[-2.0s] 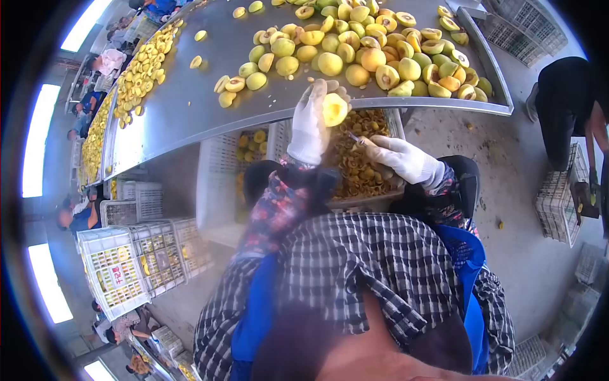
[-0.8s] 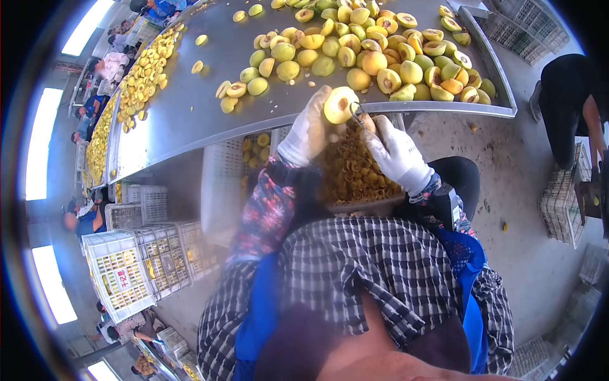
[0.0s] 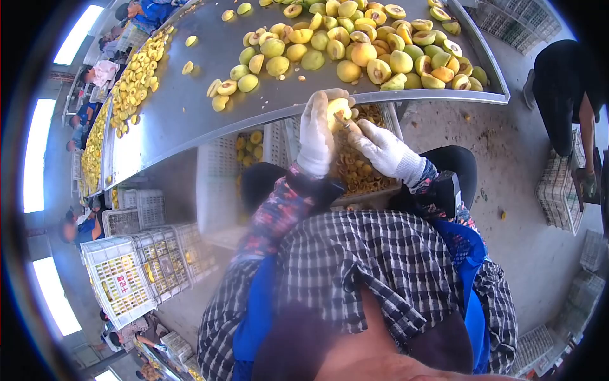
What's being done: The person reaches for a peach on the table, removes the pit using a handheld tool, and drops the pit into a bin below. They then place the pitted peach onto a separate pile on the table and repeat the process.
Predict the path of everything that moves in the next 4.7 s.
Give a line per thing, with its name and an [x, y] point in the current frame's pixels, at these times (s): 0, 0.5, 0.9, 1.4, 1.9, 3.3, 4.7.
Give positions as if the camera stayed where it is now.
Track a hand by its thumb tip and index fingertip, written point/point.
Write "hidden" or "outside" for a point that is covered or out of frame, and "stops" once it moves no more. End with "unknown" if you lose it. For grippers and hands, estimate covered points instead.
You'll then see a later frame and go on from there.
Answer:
metal pitting tool: [345, 123] [344, 127] [341, 131] [360, 163] [352, 161] [345, 127] [341, 143]
yellow-green peach half: [277, 66] [277, 66] [277, 66] [277, 66] [276, 59] [335, 120] [337, 126]
left hand: [318, 92]/[342, 93] [322, 84]/[343, 96] [331, 84]/[346, 97] [227, 122]/[213, 115] [283, 72]/[282, 56] [321, 105]/[331, 97] [333, 105]/[341, 109]
right hand: [354, 140]/[347, 126] [360, 125]/[350, 148] [357, 129]/[344, 147] [367, 172]/[374, 164] [358, 171]/[363, 160] [351, 144]/[351, 137] [351, 147]/[341, 163]

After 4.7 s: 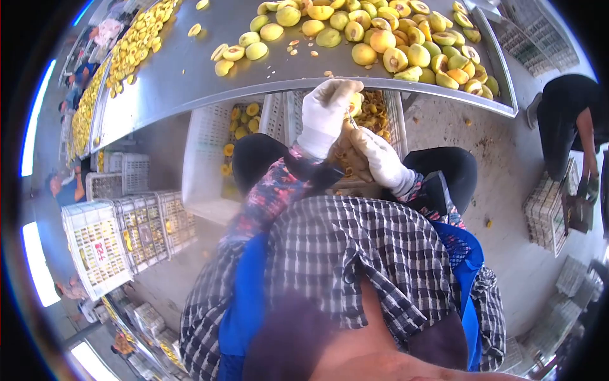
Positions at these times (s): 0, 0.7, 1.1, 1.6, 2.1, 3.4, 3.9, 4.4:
metal pitting tool: [350, 123] [362, 120] [354, 140] [357, 127] [372, 124] [350, 117] [342, 120] [357, 148]
yellow-green peach half: [352, 104] [242, 106] hidden hidden hidden hidden hidden hidden
pale green peach half: [256, 50] [256, 50] [254, 51] [271, 43] [318, 85] [338, 104] [339, 110] hidden
left hand: [351, 82]/[357, 88] [239, 90]/[247, 85] [246, 50]/[243, 39] [253, 31]/[269, 33] [298, 65]/[332, 77] [319, 82]/[345, 85] [323, 72]/[349, 92] [218, 92]/[206, 86]
right hand: [361, 129]/[347, 143] [374, 140]/[370, 136] [366, 153]/[363, 138] [370, 142]/[370, 117] [377, 139]/[380, 124] [355, 135]/[355, 123] [359, 130]/[343, 145] [368, 162]/[364, 143]

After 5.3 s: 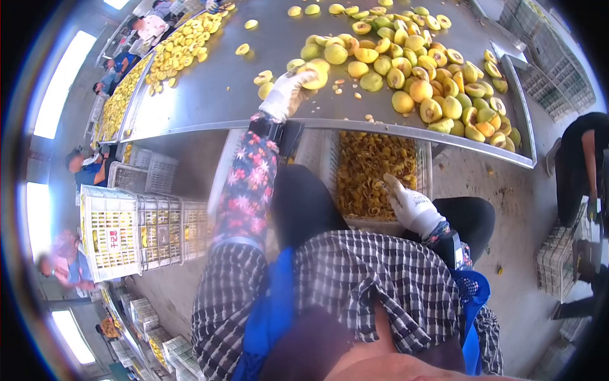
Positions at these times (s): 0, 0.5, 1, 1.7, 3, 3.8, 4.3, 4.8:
metal pitting tool: [389, 182] [400, 147] [391, 161] [387, 171] hidden [385, 141] [392, 138] [383, 146]
yellow peach half: [312, 75] [384, 133] [384, 152] [391, 158] hidden hidden hidden hidden
yellow peach half: [265, 91] [265, 91] [265, 91] [265, 91] [279, 84] [375, 128] [383, 127] [374, 134]
left hand: [310, 73]/[311, 65] [368, 114]/[392, 122] [376, 119]/[394, 135] [394, 131]/[403, 147] [285, 89]/[285, 85] [353, 98]/[380, 110] [366, 113]/[378, 101] [358, 115]/[380, 118]
right hand: [393, 198]/[390, 178] [403, 168]/[408, 150] [393, 180]/[401, 168] [389, 185]/[389, 173] [390, 210]/[386, 201] [384, 159]/[392, 145] [393, 155]/[398, 139] [384, 163]/[389, 151]

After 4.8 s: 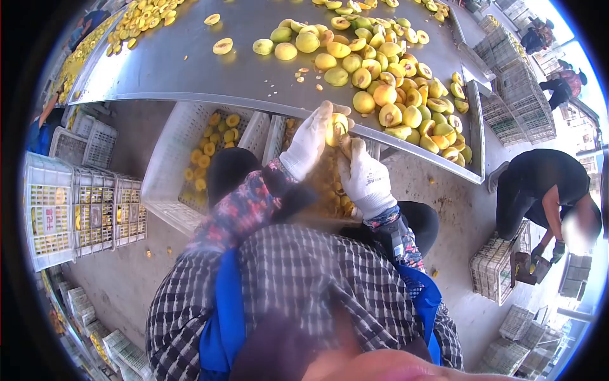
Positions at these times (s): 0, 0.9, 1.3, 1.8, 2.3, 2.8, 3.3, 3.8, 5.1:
metal pitting tool: [344, 142] [346, 151] [350, 152] [349, 148] [346, 153] [359, 150] [346, 186] [338, 175] [347, 119]
yellow peach half: [336, 129] [347, 134] [356, 138] [353, 129] [351, 134] [328, 128] hidden hidden hidden
yellow peach half: [223, 46] [223, 46] [223, 46] [223, 46] [223, 46] [223, 46] [223, 46] [239, 55] [343, 109]
left hand: [325, 106]/[346, 114] [345, 123]/[353, 118] [350, 108]/[358, 128] [341, 90]/[352, 110] [352, 104]/[358, 121] [327, 104]/[330, 110] [205, 55]/[195, 49] [244, 57]/[241, 43] [330, 80]/[353, 95]
right hand: [341, 160]/[349, 148] [344, 165]/[350, 155] [349, 167]/[354, 149] [346, 164]/[345, 152] [343, 166]/[350, 145] [358, 169]/[348, 166] [347, 199]/[343, 174] [341, 200]/[338, 166] [345, 139]/[357, 121]

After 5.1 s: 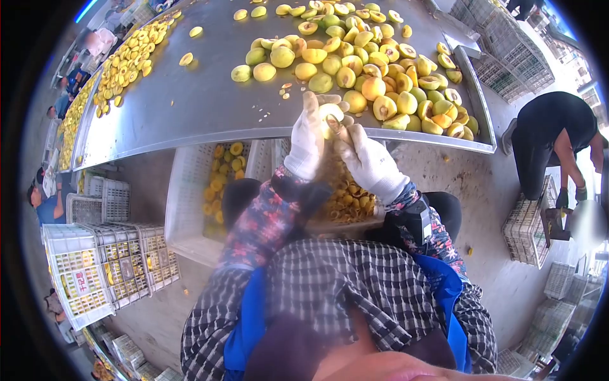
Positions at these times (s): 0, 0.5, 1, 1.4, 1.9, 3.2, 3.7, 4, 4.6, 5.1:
metal pitting tool: [337, 127] [345, 139] [343, 140] [361, 137] [351, 152] [375, 175] [348, 194] [347, 190] [363, 192] [377, 146]
yellow peach half: [329, 118] [332, 135] [337, 128] [346, 119] [342, 139] [371, 156] [242, 132] hidden hidden hidden
yellow peach half with dark center: [384, 109] [384, 109] [384, 109] [384, 109] [384, 109] [384, 109] [384, 109] [384, 109] [367, 96] [349, 138]
left hand: [306, 94]/[335, 102] [318, 98]/[342, 120] [319, 98]/[345, 116] [348, 114]/[352, 106] [332, 103]/[356, 132] [371, 130]/[380, 138] [238, 120]/[242, 117] [331, 105]/[339, 85] [370, 94]/[377, 89] [326, 114]/[355, 115]
right hand: [340, 148]/[347, 126] [347, 157]/[354, 142] [346, 159]/[353, 141] [358, 149]/[357, 135] [357, 165]/[358, 149] [380, 188]/[369, 186] [357, 205]/[358, 198] [353, 202]/[351, 187] [369, 207]/[370, 191] [382, 173]/[386, 154]

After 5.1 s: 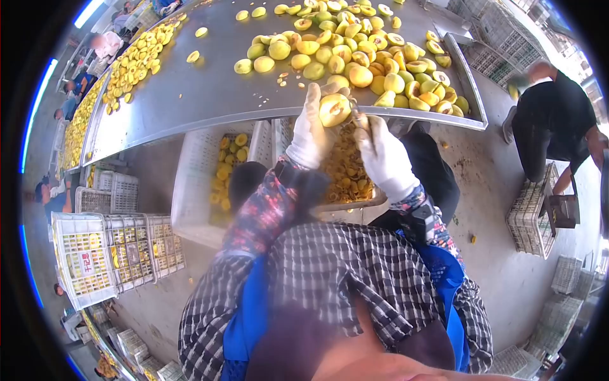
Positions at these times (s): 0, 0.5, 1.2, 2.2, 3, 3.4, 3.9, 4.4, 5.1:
metal pitting tool: [357, 112] [347, 130] [347, 133] [352, 169] [349, 131] [352, 129] [344, 145] [346, 151] [338, 153]
orange-yellow peach half: [338, 84] [338, 84] [338, 84] [339, 84] [341, 122] [335, 122] [337, 134] [338, 139] [338, 139]
left hand: [308, 86]/[336, 88] [330, 99]/[342, 101] [319, 94]/[332, 103] [347, 88]/[340, 73] [324, 97]/[349, 104] [318, 106]/[335, 103] [322, 107]/[342, 116] [331, 111]/[347, 130] [339, 114]/[345, 126]
right hand: [362, 136]/[366, 119] [346, 149]/[352, 136] [352, 143]/[342, 148] [353, 183]/[354, 173] [351, 151]/[359, 137] [353, 147]/[359, 136] [346, 163]/[351, 150] [347, 165]/[349, 147] [346, 155]/[336, 169]

